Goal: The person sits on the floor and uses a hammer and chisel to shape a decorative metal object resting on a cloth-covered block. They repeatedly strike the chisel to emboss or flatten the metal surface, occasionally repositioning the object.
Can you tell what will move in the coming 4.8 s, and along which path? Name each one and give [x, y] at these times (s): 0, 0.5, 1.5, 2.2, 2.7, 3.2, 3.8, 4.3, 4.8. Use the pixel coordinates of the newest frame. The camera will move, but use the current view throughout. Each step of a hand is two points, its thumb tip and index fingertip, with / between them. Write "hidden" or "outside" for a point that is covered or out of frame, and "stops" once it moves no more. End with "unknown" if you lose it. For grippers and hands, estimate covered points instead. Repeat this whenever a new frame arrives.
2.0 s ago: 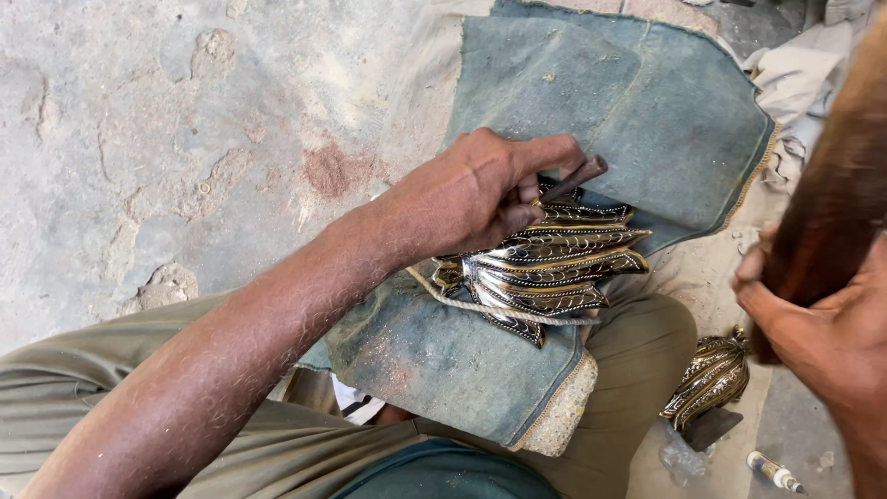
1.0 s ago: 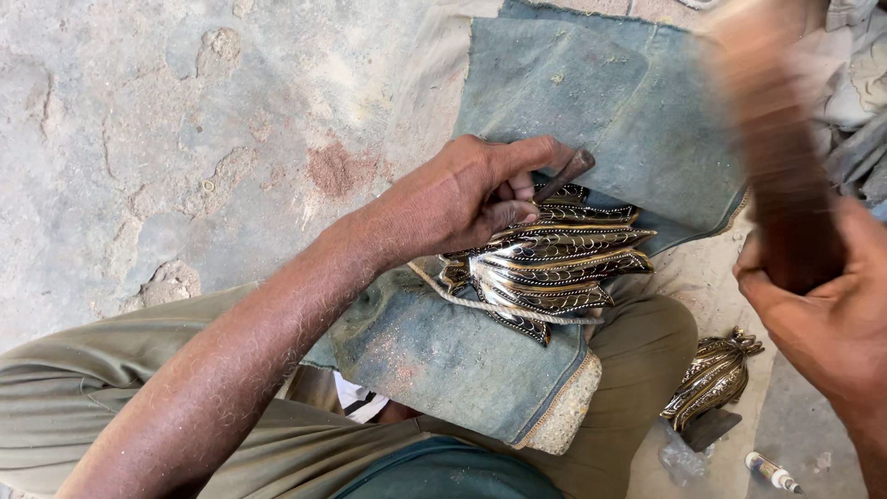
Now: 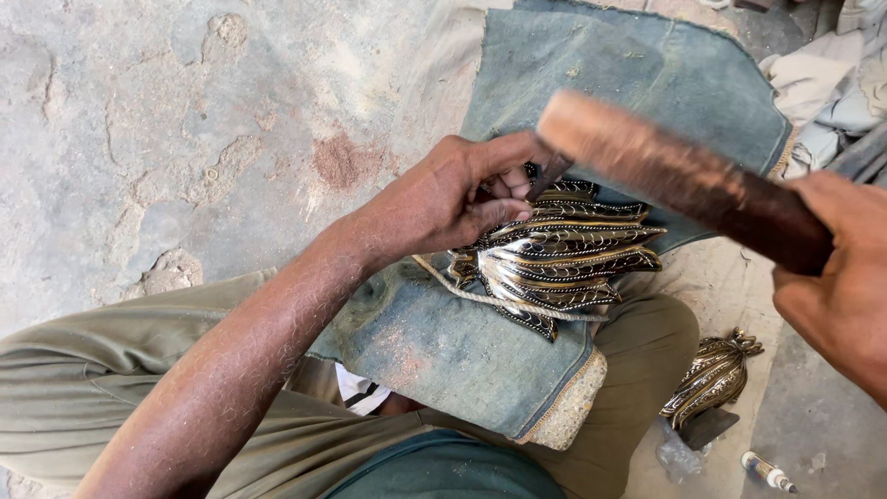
wooden mallet stick: [700, 190] [726, 145] [702, 164] [824, 254] [846, 246] [708, 165] [821, 323] outside [858, 295]
small metal chisel: [546, 176] [533, 172] [530, 177] [529, 159] [515, 157] [512, 172] [723, 201] [714, 188] [721, 204]
left hand: [531, 215]/[560, 160] [524, 216]/[549, 159] [513, 220]/[537, 166] [521, 201]/[539, 147] [512, 204]/[527, 144] [507, 211]/[526, 155] [675, 231]/[747, 187] [672, 214]/[732, 171] [675, 218]/[732, 185]
right hand: [763, 244]/[774, 225] [782, 242]/[761, 206] [760, 216]/[752, 186] [713, 320]/[738, 295] [733, 282]/[782, 251] [792, 262]/[783, 213] [697, 374]/[732, 351] [831, 364]/outside [858, 376]/[880, 313]

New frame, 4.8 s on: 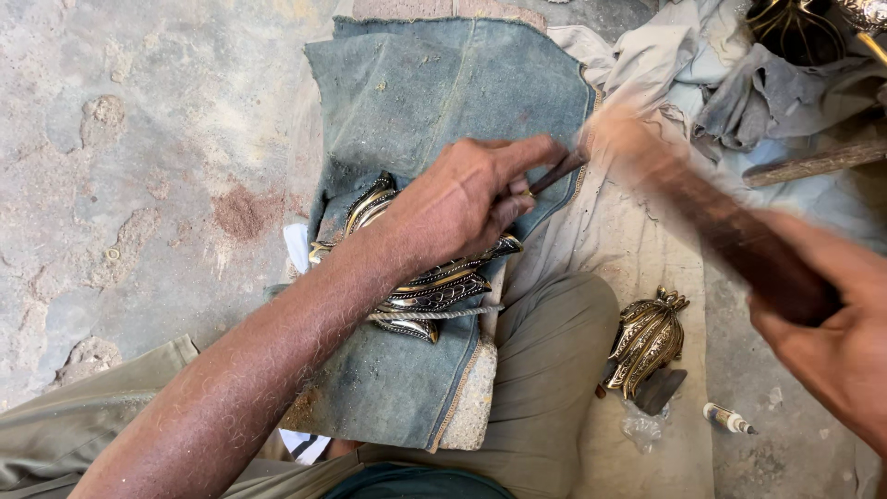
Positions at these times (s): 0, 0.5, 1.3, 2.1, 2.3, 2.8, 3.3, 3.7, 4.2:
wooden mallet stick: [721, 222] [831, 204] [784, 204] [694, 214] [655, 243] [796, 237] [644, 248] [640, 255] [643, 245]
small metal chisel: [554, 173] [549, 173] [541, 181] [536, 176] [540, 193] [542, 184] [533, 191] stops
left hand: [523, 197]/[554, 154] [522, 198]/[554, 152] [516, 208]/[547, 163] [520, 206]/[551, 163] [520, 208]/[548, 171] [521, 206]/[552, 166] [513, 212]/[543, 169] [511, 215]/[547, 179] [505, 214]/[544, 180]
right hand: [745, 300]/[740, 234] [749, 299]/[756, 304] [702, 291]/[742, 254] [678, 302]/[715, 278] [679, 326]/[704, 290] [698, 313]/[734, 289] [648, 331]/[680, 300] [655, 352]/[682, 324] [648, 342]/[675, 323]

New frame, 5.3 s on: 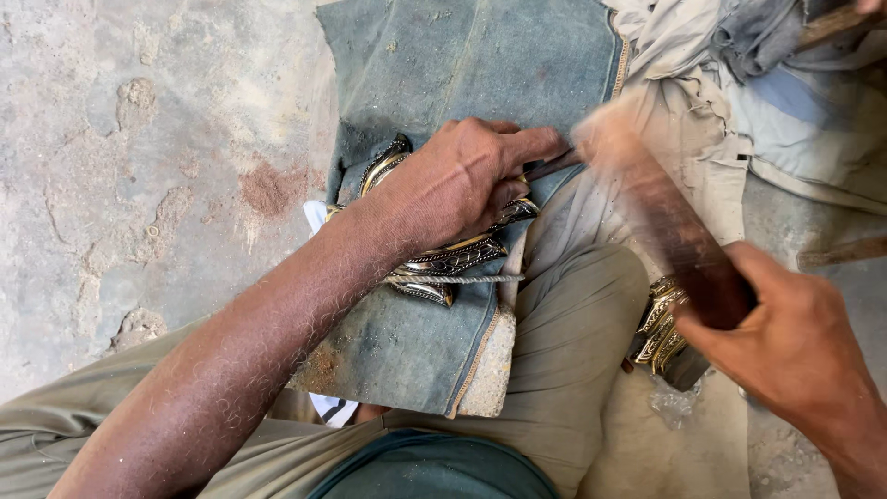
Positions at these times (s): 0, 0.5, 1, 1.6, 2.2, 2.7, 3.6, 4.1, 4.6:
wooden mallet stick: [668, 225] [709, 213] [777, 196] [701, 216] [667, 227] [749, 237] [825, 250] [868, 265] [739, 249]
small metal chisel: [550, 166] [547, 166] [547, 166] [543, 165] [539, 168] [556, 174] [581, 190] [578, 184] [575, 182]
left hand: [520, 189]/[561, 146] [512, 189]/[554, 146] [512, 195]/[546, 150] [512, 195]/[546, 147] [507, 190]/[545, 143] [533, 195]/[555, 162] [547, 206]/[591, 171] [547, 201]/[587, 162] [541, 200]/[588, 158]
right hand: [670, 321]/[696, 282] [684, 300]/[718, 270] [684, 275]/[722, 251] [683, 304]/[713, 274] [681, 331]/[707, 310] [700, 327]/[726, 269] [709, 322]/[757, 304] [713, 319]/[764, 304] [714, 331]/[747, 280]

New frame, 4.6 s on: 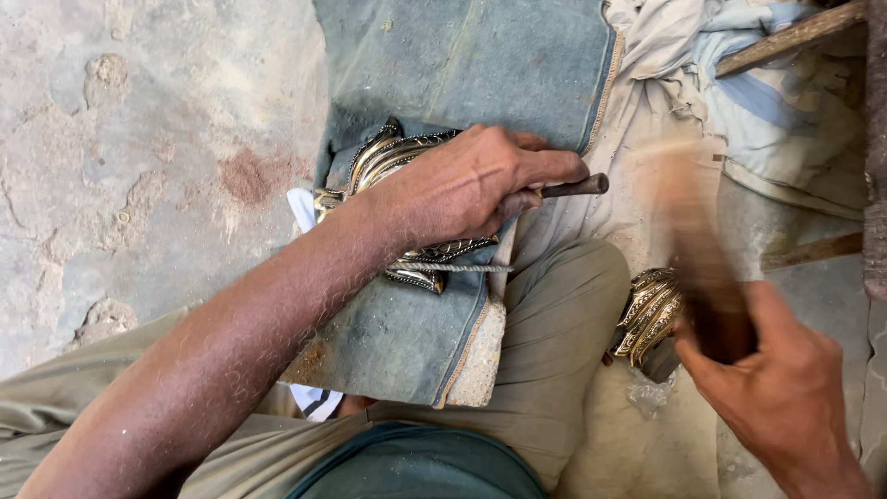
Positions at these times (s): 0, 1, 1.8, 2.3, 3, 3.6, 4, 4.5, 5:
wooden mallet stick: [700, 263] [686, 263] [674, 252] [734, 242] [765, 231] [647, 247] [724, 244] [769, 240] [539, 348]
small metal chisel: [570, 189] [561, 191] [554, 180] [550, 181] [543, 187] [539, 187] [543, 178] [535, 193] [334, 169]
left hand: [536, 203]/[584, 167] [527, 202]/[571, 170] [527, 200]/[573, 158] [525, 203]/[560, 160] [512, 208]/[555, 161] [508, 206]/[552, 160] [510, 207]/[545, 161] [508, 202]/[548, 172] [342, 192]/[334, 171]
right hand: [675, 335]/[705, 290] [680, 347]/[710, 303] [662, 330]/[694, 296] [670, 310]/[703, 291] [666, 301]/[701, 277] [651, 335]/[672, 299] [661, 314]/[698, 301] [652, 307]/[672, 294] [540, 393]/[549, 327]

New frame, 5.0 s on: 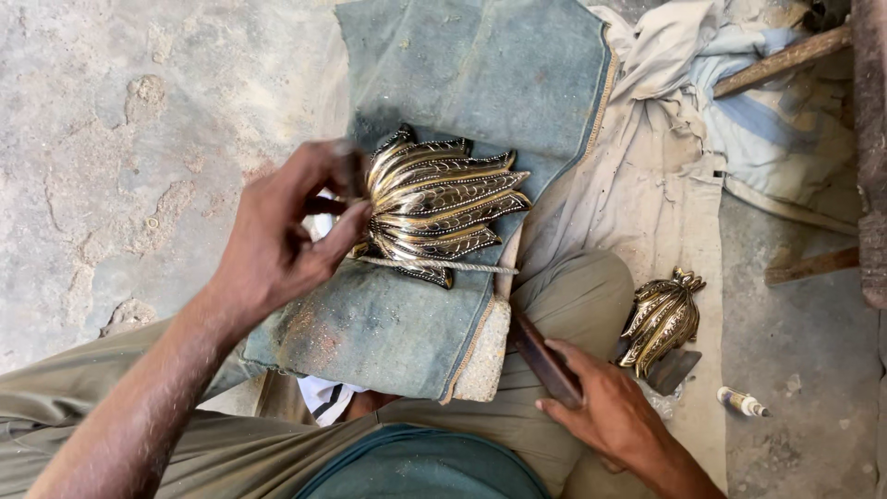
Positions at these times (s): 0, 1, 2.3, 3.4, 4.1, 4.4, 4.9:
wooden mallet stick: [541, 358] [476, 386] stops
small metal chisel: [355, 177] [308, 245] [294, 270] [350, 340] [318, 334] [296, 287] [279, 199]
large lotus-shaped brass ornament: [432, 204] [390, 226] [419, 246] [415, 233] stops
thin white rope: [432, 263] [432, 263] [432, 263] [412, 285] [411, 281] [397, 274] [386, 254]
blue denim cloth: [450, 173] [450, 173] [444, 218] [429, 208] stops
left hand: [361, 199]/[354, 180] [315, 244]/[316, 256] [326, 275]/[299, 261] [352, 320]/[363, 265] [342, 300]/[344, 267] [319, 272]/[296, 253] [300, 225]/[286, 184]
right hand: [542, 403]/[551, 339] [523, 230]/[526, 214] [562, 273]/[560, 250] [448, 296]/[445, 277] [468, 300]/[461, 261] [486, 288]/[458, 254] [489, 294]/[460, 260]

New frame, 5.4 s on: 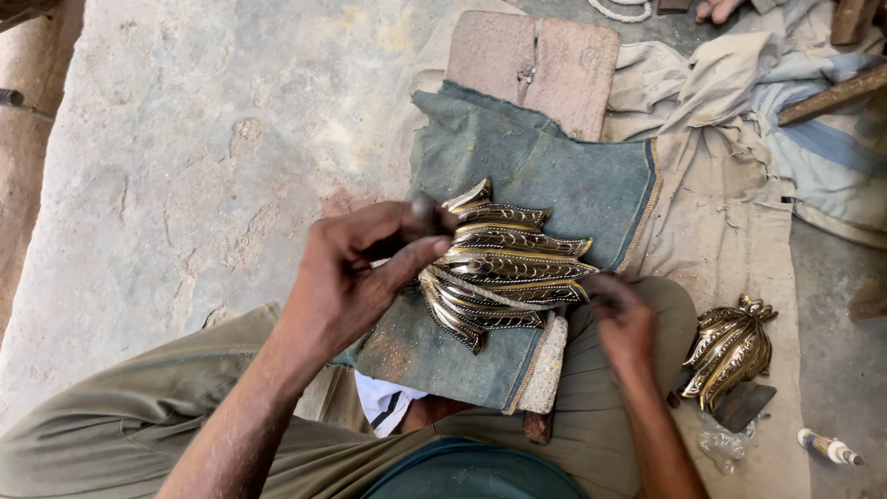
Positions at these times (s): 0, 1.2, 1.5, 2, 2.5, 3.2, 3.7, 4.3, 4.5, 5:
wooden mallet stick: [541, 405] [806, 303] [789, 291] [865, 294] [848, 258] [814, 271] [733, 278] [726, 268] [725, 267] [801, 254]
small metal chisel: [424, 222] [619, 223] [623, 231] [632, 223] [628, 227] [617, 222] [619, 227] [616, 226] [615, 224] [609, 224]
left hand: [437, 247]/[443, 229] [597, 240]/[642, 198] [590, 245]/[640, 215] [593, 235]/[642, 208] [590, 239]/[637, 212] [580, 239]/[637, 200] [578, 241]/[634, 207] [582, 241]/[633, 201] [576, 245]/[629, 204] [570, 243]/[626, 194]
right hand: [595, 303]/[592, 274] [691, 364]/[726, 307] [763, 341]/[795, 312] [768, 321]/[791, 303] [765, 311]/[791, 294] [733, 315]/[761, 283] [738, 316]/[756, 293] [725, 307]/[738, 282] [714, 304]/[731, 276] [703, 294]/[729, 260]

